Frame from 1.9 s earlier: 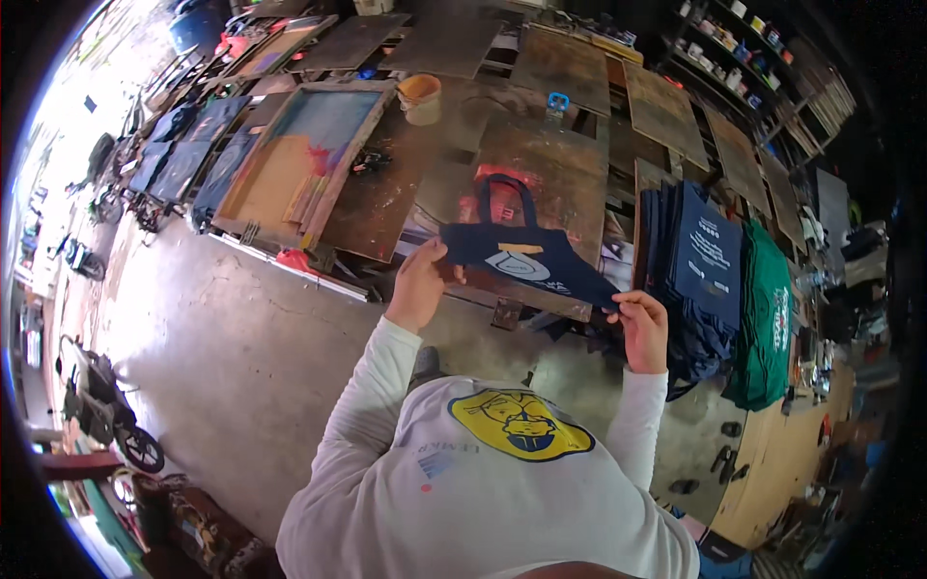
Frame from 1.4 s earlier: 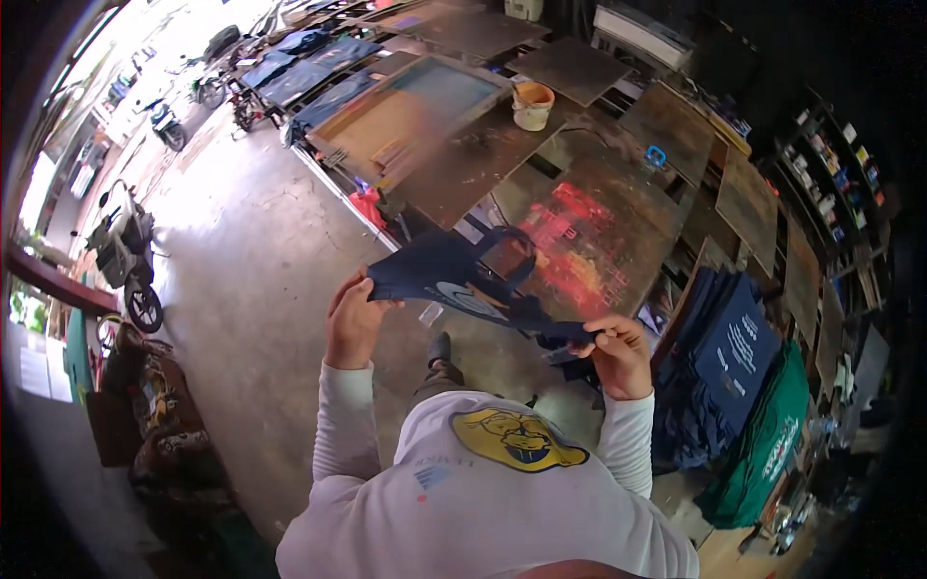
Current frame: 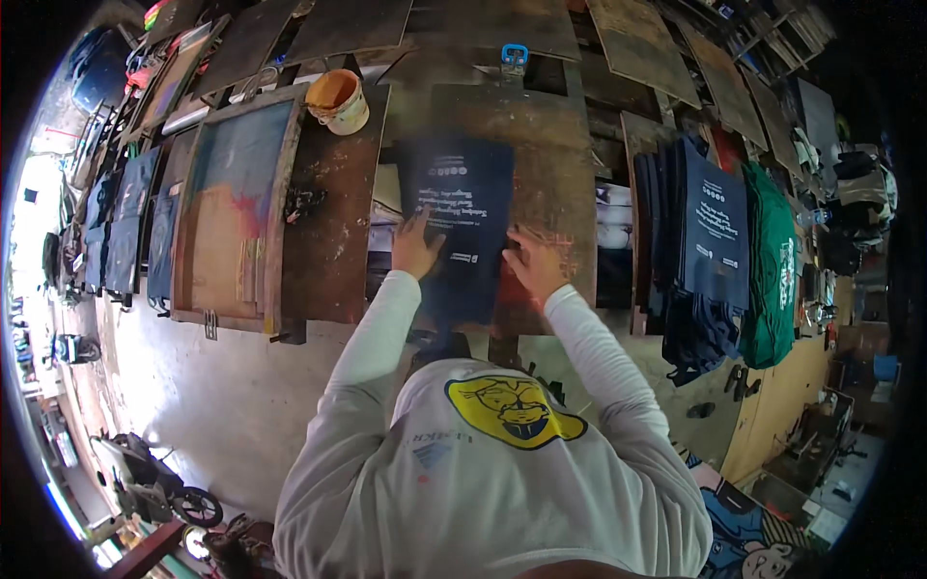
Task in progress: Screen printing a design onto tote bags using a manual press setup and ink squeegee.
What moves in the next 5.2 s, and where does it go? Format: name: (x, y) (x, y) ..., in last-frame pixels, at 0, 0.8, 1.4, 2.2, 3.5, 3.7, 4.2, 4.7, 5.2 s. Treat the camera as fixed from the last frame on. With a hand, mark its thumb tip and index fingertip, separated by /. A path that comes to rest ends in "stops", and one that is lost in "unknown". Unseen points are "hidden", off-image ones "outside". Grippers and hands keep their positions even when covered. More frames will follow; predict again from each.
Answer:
navy tote bag with water-drop logo: (458, 220) (446, 244) (575, 217) (495, 231) (552, 104) (508, 153) (501, 204) stops
left hand: (442, 235)/(427, 204) (419, 295)/(415, 284) (470, 237)/(441, 217) (468, 290)/(438, 270) (438, 133)/(426, 152) (436, 225)/(429, 231) (431, 268)/(420, 259) stops
right hand: (506, 247)/(511, 223) (521, 289)/(529, 251) (658, 250)/(667, 234) (547, 294)/(540, 276) (645, 174)/(646, 154) (584, 239)/(585, 224) (559, 279)/(559, 282) stops

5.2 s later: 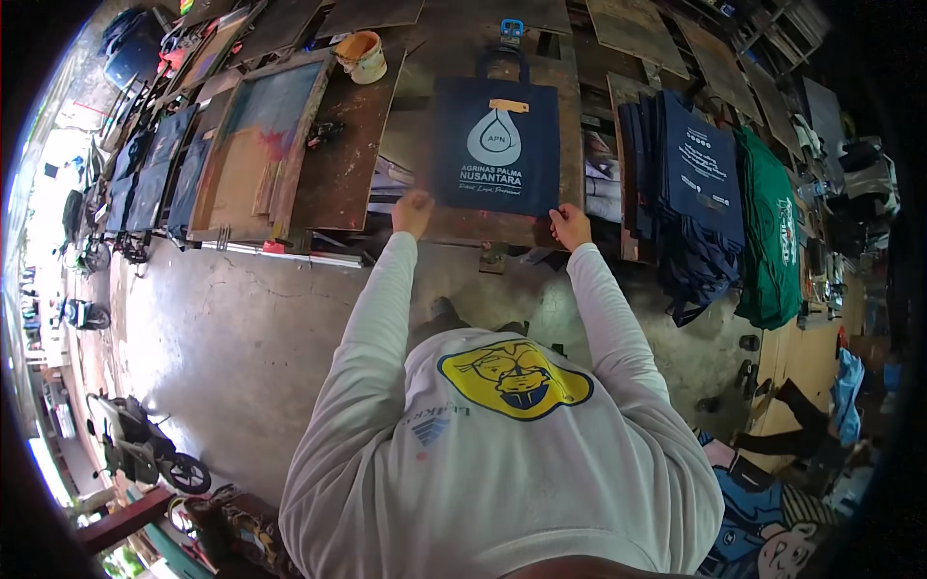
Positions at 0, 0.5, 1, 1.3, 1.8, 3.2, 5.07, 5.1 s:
right hand: (550, 210)/(552, 214) (553, 214)/(562, 215) (554, 216)/(564, 217) (555, 220)/(562, 220) (554, 220)/(572, 205) (548, 213)/(556, 225) (549, 216)/(557, 215) (551, 214)/(559, 212)

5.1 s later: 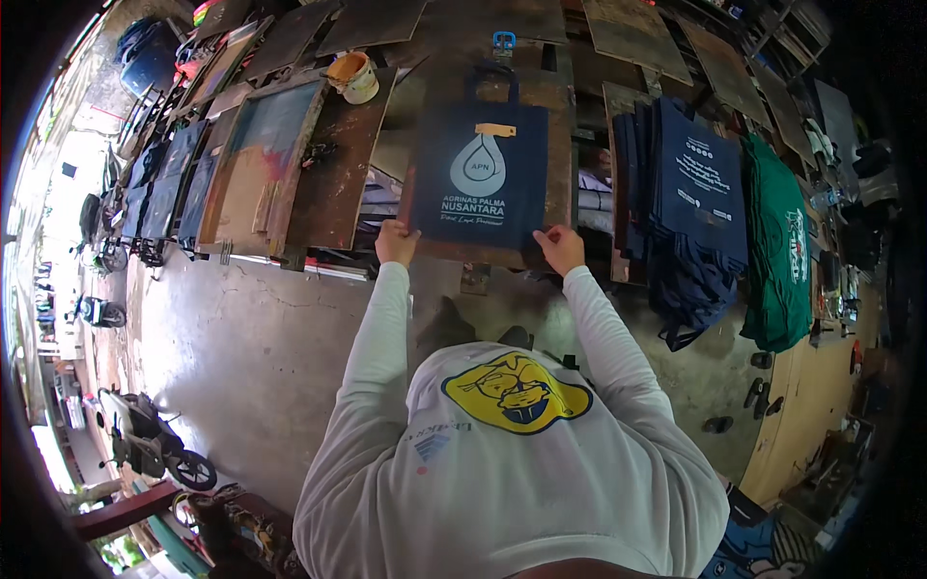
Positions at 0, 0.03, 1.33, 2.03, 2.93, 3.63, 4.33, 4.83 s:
left hand: (416, 233)/(402, 227) (415, 234)/(400, 227) (542, 148)/(548, 134) (400, 223)/(396, 212) (326, 437)/(320, 431) (254, 485)/(246, 462) (197, 425)/(196, 420) (205, 454)/(203, 449)
right hand: (537, 235)/(546, 234) (539, 234)/(548, 231) (470, 214)/(515, 171) unknown

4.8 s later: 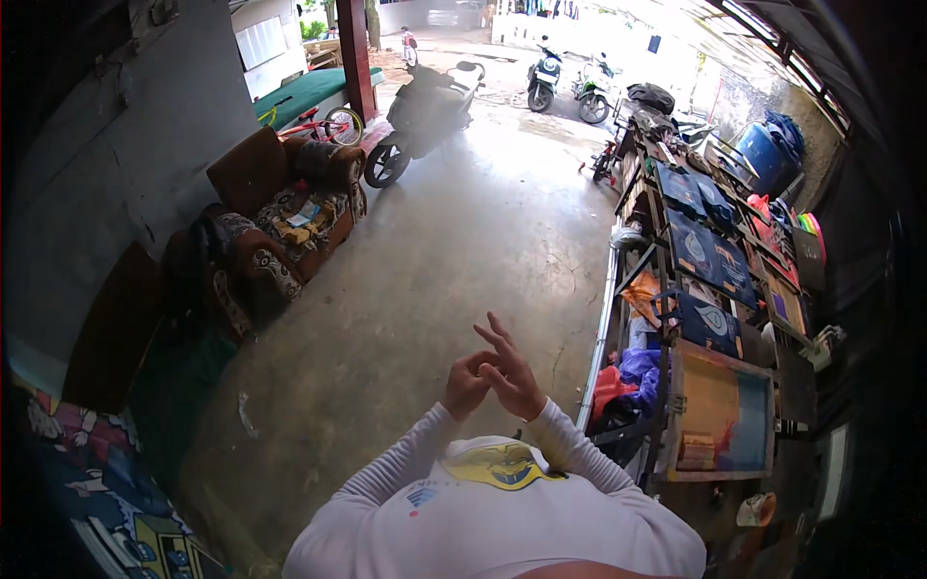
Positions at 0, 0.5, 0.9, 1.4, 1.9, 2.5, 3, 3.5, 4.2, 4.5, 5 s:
left hand: (500, 368)/(504, 361) (486, 435)/(499, 420) (524, 526)/(535, 526) outside outside outside outside outside outside unknown
right hand: (476, 369)/(479, 326) (439, 431)/(464, 391) (519, 518)/(554, 497) outside outside outside outside outside stops

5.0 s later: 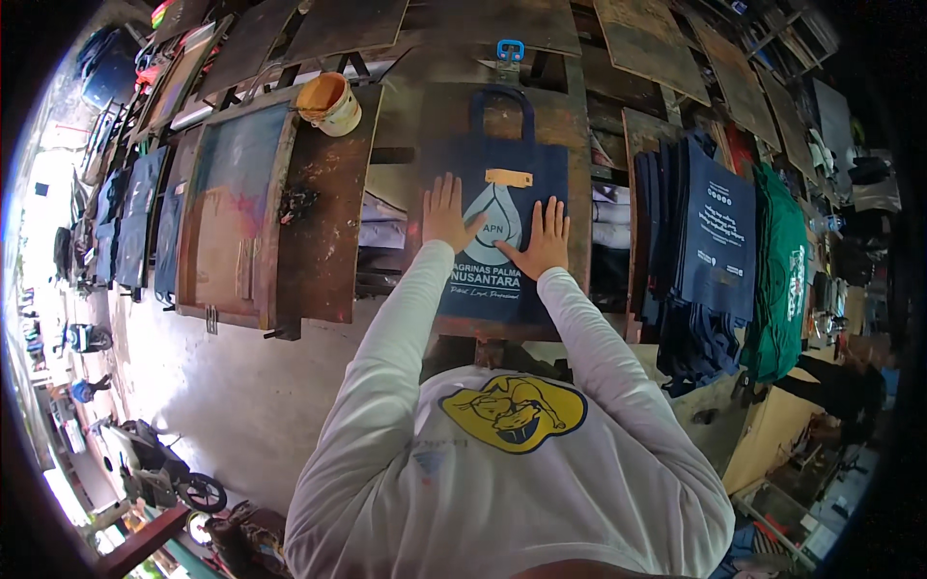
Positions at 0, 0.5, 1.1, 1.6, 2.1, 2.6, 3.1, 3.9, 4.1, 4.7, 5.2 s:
left hand: (480, 210)/(457, 178) (433, 141)/(430, 139) (436, 157)/(439, 152) (463, 238)/(460, 217) (469, 246)/(452, 220) (477, 249)/(450, 212) (488, 257)/(446, 215) (455, 301)/(422, 276) (423, 309)/(410, 298) (418, 299)/(412, 299) (427, 288)/(417, 288)
right hand: (499, 244)/(543, 200) (505, 242)/(544, 205) (506, 240)/(544, 205) (515, 229)/(541, 202) (521, 220)/(538, 198) (518, 217)/(541, 192) (550, 187)/(550, 159) (495, 255)/(493, 206) (495, 253)/(492, 206) (492, 275)/(488, 227) (496, 290)/(498, 243)

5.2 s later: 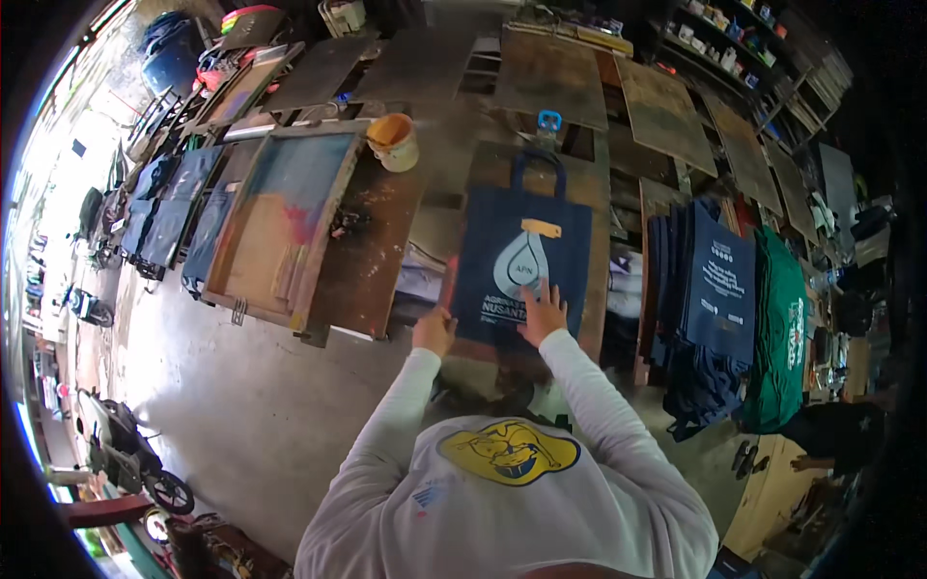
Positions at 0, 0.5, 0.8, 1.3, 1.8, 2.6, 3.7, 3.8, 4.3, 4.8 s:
left hand: (456, 321)/(447, 319) (468, 292)/(457, 286) (456, 304)/(447, 303) (454, 329)/(444, 320) (455, 328)/(442, 321) (456, 333)/(442, 325) (469, 278)/(462, 262) (472, 273)/(462, 265) (484, 216)/(467, 220) (483, 197)/(477, 196)
right hand: (518, 329)/(525, 286) (505, 341)/(517, 294) (503, 340)/(514, 294) (498, 302)/(491, 267) (483, 293)/(466, 262) (476, 297)/(456, 251) (521, 331)/(520, 297) (519, 330)/(520, 298) (476, 325)/(494, 295) (473, 327)/(496, 296)

